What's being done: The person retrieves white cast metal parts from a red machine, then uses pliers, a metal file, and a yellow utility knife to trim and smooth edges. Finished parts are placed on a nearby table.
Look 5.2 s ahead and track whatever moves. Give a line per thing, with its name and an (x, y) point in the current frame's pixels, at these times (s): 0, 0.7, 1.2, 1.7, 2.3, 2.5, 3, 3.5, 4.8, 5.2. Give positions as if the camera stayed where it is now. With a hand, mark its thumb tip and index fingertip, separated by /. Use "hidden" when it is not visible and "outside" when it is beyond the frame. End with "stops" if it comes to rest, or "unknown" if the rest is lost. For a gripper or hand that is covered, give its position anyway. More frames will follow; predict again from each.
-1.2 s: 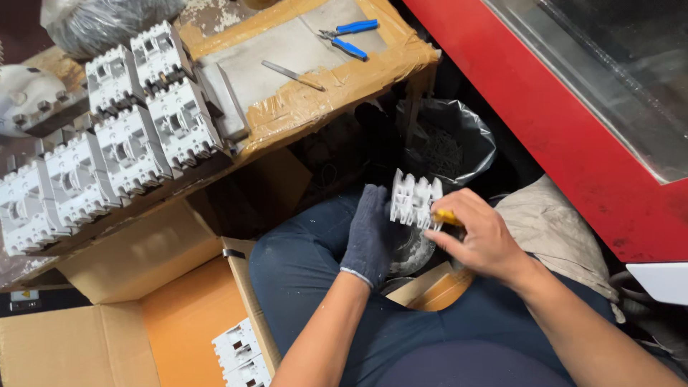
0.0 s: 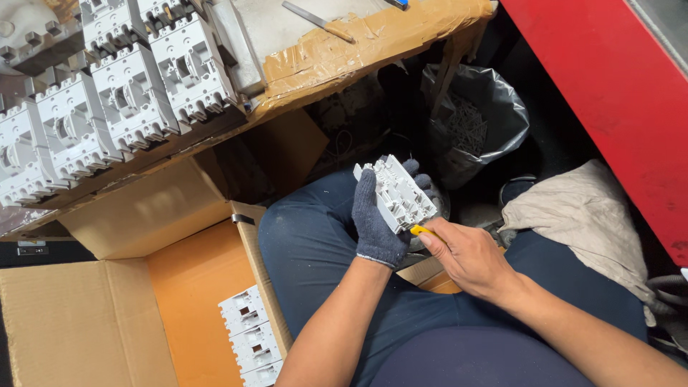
white molded breaker housing: (398, 195) (389, 187) (390, 190) (389, 189) (386, 186) (384, 183) (375, 181) (374, 182) (369, 185) (374, 183)
yellow utility knife: (424, 232) (427, 229) (424, 231) (425, 229) (414, 240) (425, 230) (414, 247) (405, 238) (425, 214) (446, 210)
left hand: (367, 173)/(399, 160) (361, 169)/(386, 152) (362, 171)/(384, 153) (361, 170)/(387, 154) (361, 168)/(389, 155) (357, 171)/(380, 148) (350, 171)/(370, 145) (355, 173)/(370, 147) (338, 173)/(363, 152) (346, 173)/(369, 143)
right hand: (426, 238)/(426, 236) (422, 234)/(420, 230) (419, 235)/(417, 232) (419, 233)/(417, 228) (410, 243)/(410, 241) (420, 236)/(417, 227) (408, 253)/(406, 236) (406, 253)/(407, 233) (427, 220)/(425, 205) (435, 215)/(428, 204)

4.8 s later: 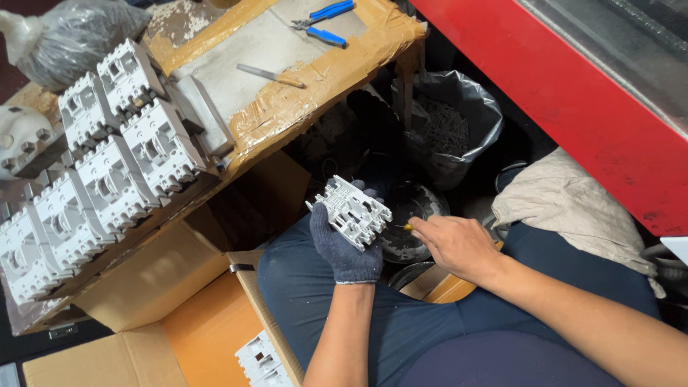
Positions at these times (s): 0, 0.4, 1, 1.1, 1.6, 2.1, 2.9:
white molded breaker housing: (351, 212) (354, 210) (378, 213) (384, 219) (430, 247) (374, 213) (366, 210)
yellow utility knife: (413, 228) (431, 220) (431, 220) (439, 216) (469, 184) (414, 247) (417, 255)
left hand: (319, 207)/(340, 182) (324, 207)/(342, 173) (338, 223)/(361, 171) (338, 218)/(378, 176) (408, 233)/(443, 218) (341, 202)/(371, 175) (336, 200)/(362, 176)
right hand: (415, 233)/(411, 219) (420, 227)/(414, 217) (410, 239)/(410, 210) (417, 240)/(411, 212) (451, 199)/(443, 186) (414, 251)/(410, 243) (417, 261)/(408, 252)

